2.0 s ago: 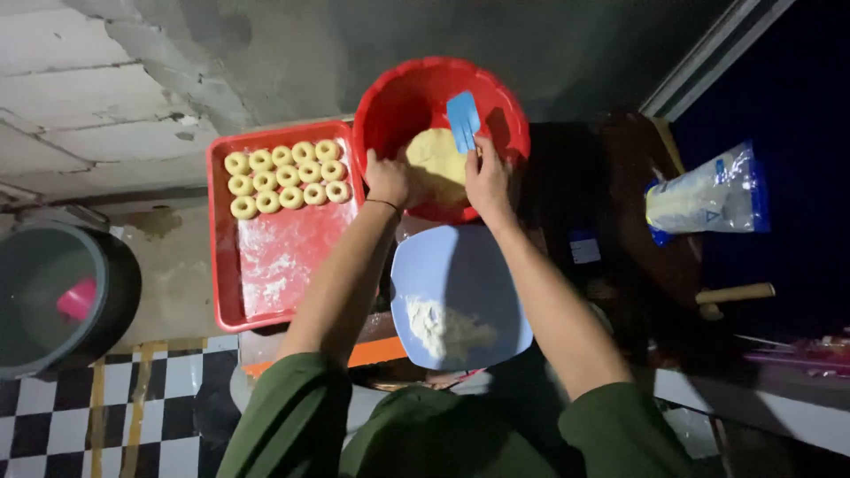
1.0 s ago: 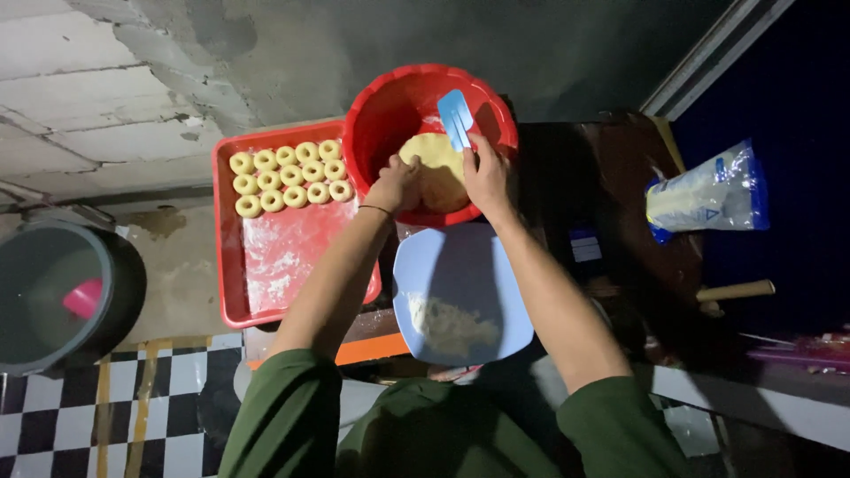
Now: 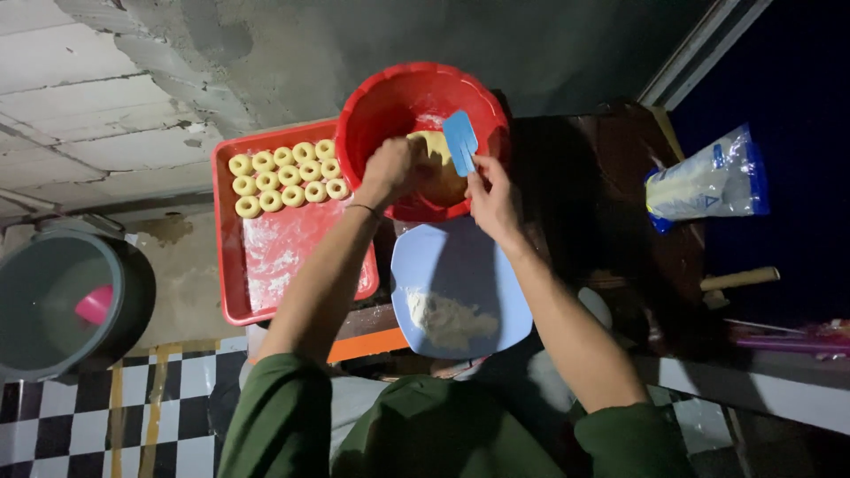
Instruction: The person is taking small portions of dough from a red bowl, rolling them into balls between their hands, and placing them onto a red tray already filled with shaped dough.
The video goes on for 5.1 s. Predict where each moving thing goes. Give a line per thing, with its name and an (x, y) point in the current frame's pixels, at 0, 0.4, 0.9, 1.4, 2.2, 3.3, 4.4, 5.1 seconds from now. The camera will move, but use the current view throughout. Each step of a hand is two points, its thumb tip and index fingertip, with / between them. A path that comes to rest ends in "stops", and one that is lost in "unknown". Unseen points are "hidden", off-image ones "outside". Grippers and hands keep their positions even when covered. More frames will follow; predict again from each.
blue plastic spatula: (465, 154) (445, 163) (423, 168) (411, 158) (445, 186) stops
round red bowl: (422, 141) (422, 141) (422, 141) (422, 141) (422, 141) (408, 154) (415, 145) (415, 145)
small piece of dough: hidden (415, 144) (402, 147) (408, 172) (422, 226) (343, 325) (392, 298) (449, 316)
left hand: (416, 163)/(419, 149) (409, 162)/(417, 138) (401, 162)/(407, 142) (402, 154)/(411, 141) (434, 233)/(430, 221) (342, 317)/(356, 307) (404, 293)/(403, 276) (456, 308)/(467, 282)
right hand: (472, 172)/(469, 161) (455, 186)/(453, 173) (430, 188)/(425, 197) (414, 183)/(409, 197) (433, 237)/(427, 210) (435, 177)/(412, 144) (537, 290)/(539, 272) (525, 275)/(524, 260)

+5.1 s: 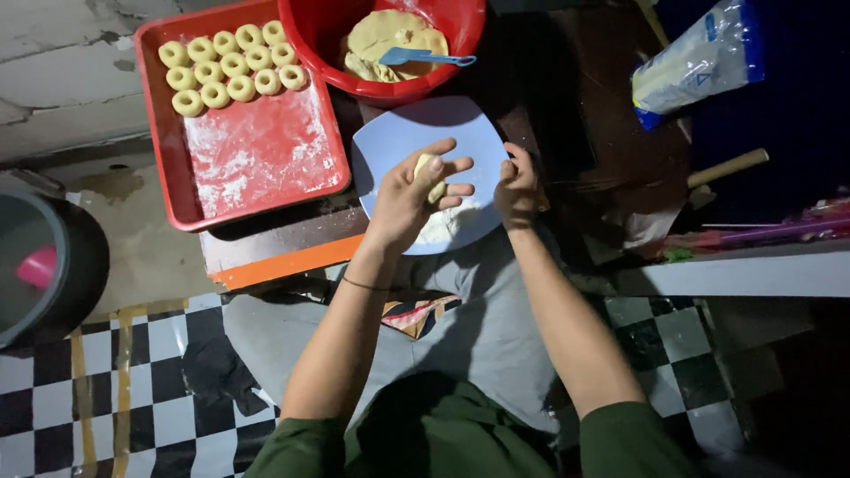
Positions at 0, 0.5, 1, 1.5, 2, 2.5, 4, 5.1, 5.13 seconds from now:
small piece of dough: (429, 177) (415, 186) (402, 196) (390, 204) (384, 193) (422, 170) (484, 116) (383, 131) (387, 134)
light blue plate with flour: (430, 175) (443, 168) (441, 170) (438, 162) (424, 173) (409, 157) stops
left hand: (435, 160)/(447, 143) (418, 120)/(437, 141) (401, 137)/(424, 157) (396, 195)/(413, 188) (390, 180)/(397, 162) (439, 166)/(432, 150) (492, 129)/(478, 114) (386, 136)/(381, 133) (388, 136)/(384, 136)
right hand: (508, 162)/(506, 148) (515, 155)/(513, 140) (508, 155)/(506, 139) (501, 149)/(500, 132) (491, 154)/(495, 133) (440, 174)/(433, 162) (491, 114)/(488, 103) (391, 118)/(390, 108) (393, 122)/(395, 109)

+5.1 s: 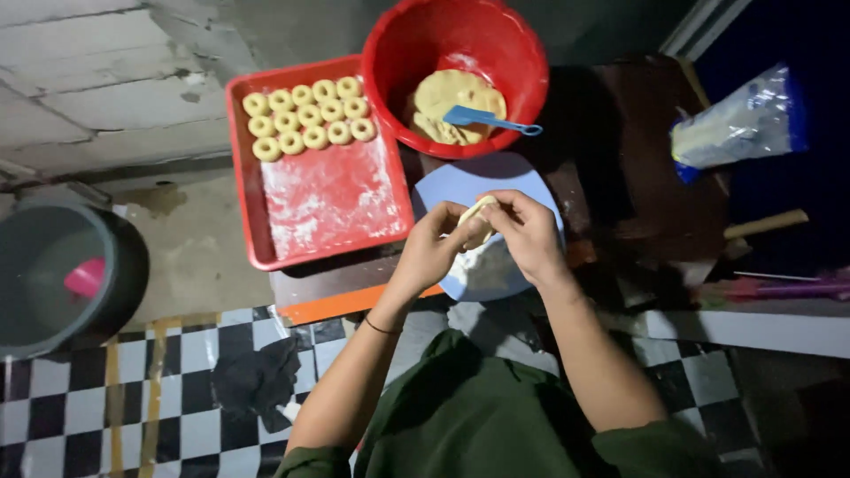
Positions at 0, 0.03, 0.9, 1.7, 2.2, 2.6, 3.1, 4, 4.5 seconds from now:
small piece of dough: (477, 218) (480, 221) (504, 250) (498, 250) (508, 244) (513, 241) (503, 236) (509, 244) (483, 253)
left hand: (483, 226)/(473, 219) (485, 226)/(476, 222) (501, 217)/(498, 238) (482, 214)/(479, 237) (479, 214)/(481, 234) (496, 235)/(491, 223) (512, 237)/(499, 229) (514, 249)/(509, 236) (484, 257)/(479, 246)
right hand: (485, 207)/(482, 195) (487, 211)/(487, 197) (513, 218)/(509, 222) (511, 218)/(512, 233) (528, 216)/(525, 224) (526, 228)/(522, 217) (517, 239)/(517, 229) (520, 250)/(516, 234) (495, 257)/(489, 245)

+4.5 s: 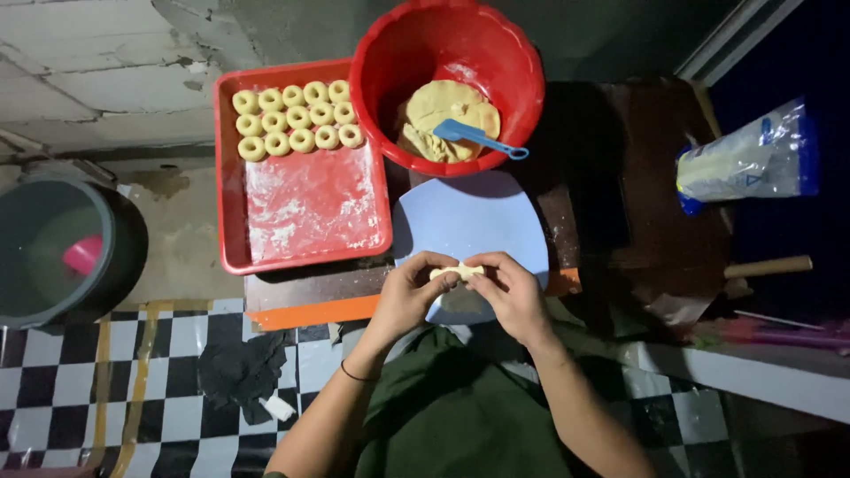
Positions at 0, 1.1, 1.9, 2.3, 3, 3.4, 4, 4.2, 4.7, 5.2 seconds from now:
small piece of dough: (458, 272) (463, 265) (455, 259) (452, 259) (457, 250) (456, 253) (474, 242) stops
light blue plate with flour: (470, 246) (470, 246) (470, 246) (470, 246) (470, 246) (470, 246) (470, 246) (470, 246) (470, 261) (471, 263)
left hand: (458, 278)/(456, 264) (449, 276)/(448, 258) (446, 273)/(443, 257) (453, 276)/(448, 253) (465, 267)/(457, 247) (459, 266)/(454, 251) (445, 275)/(441, 255) (407, 294)/(399, 299) (410, 284)/(399, 284) (412, 280)/(402, 277)
right hand: (470, 278)/(465, 265) (485, 259)/(489, 247) (475, 256)/(480, 249) (469, 256)/(471, 249) (469, 266)/(469, 248) (469, 269)/(471, 240) (478, 258)/(481, 241) (472, 252)/(471, 244) (466, 238)/(478, 257) (486, 198)/(489, 213)

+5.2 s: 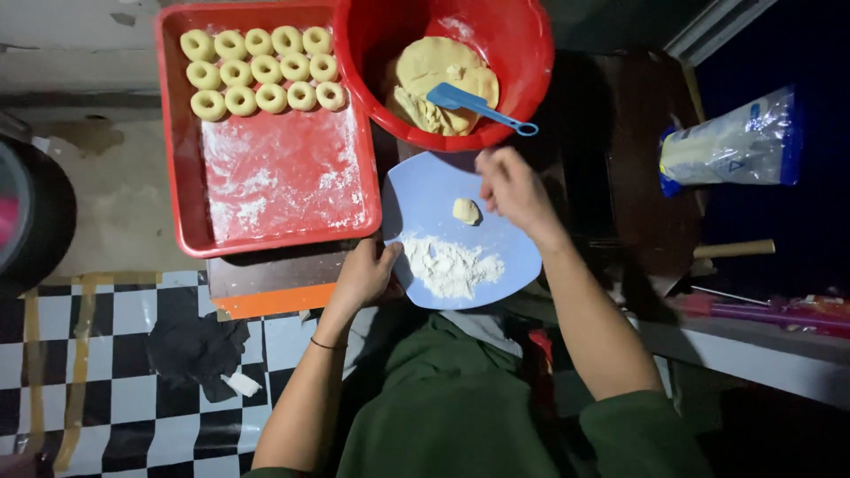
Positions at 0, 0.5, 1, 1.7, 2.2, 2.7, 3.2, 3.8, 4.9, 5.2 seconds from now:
round red bowl: (444, 50) (436, 31) stops
small piece of dough: (466, 211) (466, 211) (457, 194) (462, 196) (459, 198) (461, 189) (460, 194) (456, 183) (453, 175) (459, 176)
light blue plate with flour: (461, 230) (455, 222) (453, 228) (456, 224) (455, 225) (456, 217) (450, 220) (445, 225) (440, 209) (445, 207)
left hand: (399, 247)/(386, 244) (392, 243)/(381, 238) (399, 246)/(389, 244) (398, 244)/(386, 237) (395, 242)/(383, 236) (393, 239)/(381, 234) (383, 250)/(378, 242) (450, 218)/(466, 184) (460, 221)/(455, 185) (460, 216)/(454, 185)
right hand: (479, 161)/(481, 177) (518, 108)/(515, 117) (458, 196)/(457, 190) (469, 193)/(463, 167) (481, 206)/(454, 191) (480, 220)/(453, 205) (498, 224)/(484, 203) (518, 236)/(527, 217) (509, 226)/(519, 202) (514, 225)/(526, 197)

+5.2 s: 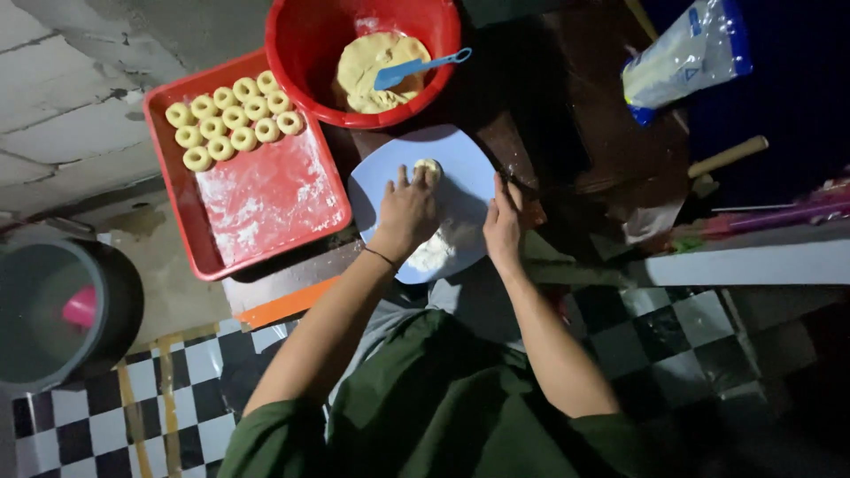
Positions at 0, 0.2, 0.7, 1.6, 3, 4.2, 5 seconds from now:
light blue plate with flour: (425, 203) (425, 203) (423, 205) (423, 213) (428, 223) stops
left hand: (437, 207)/(427, 181) (422, 212)/(422, 180) (443, 212)/(441, 171) (432, 180)/(436, 167) (434, 183)/(443, 180) (432, 195)/(435, 188) (434, 184)/(436, 187)
right hand: (492, 205)/(495, 175) (495, 200)/(497, 171) (490, 204)/(495, 178) (489, 213)/(493, 187) (487, 199)/(495, 186) (484, 198)/(496, 187) (491, 203)/(499, 193)

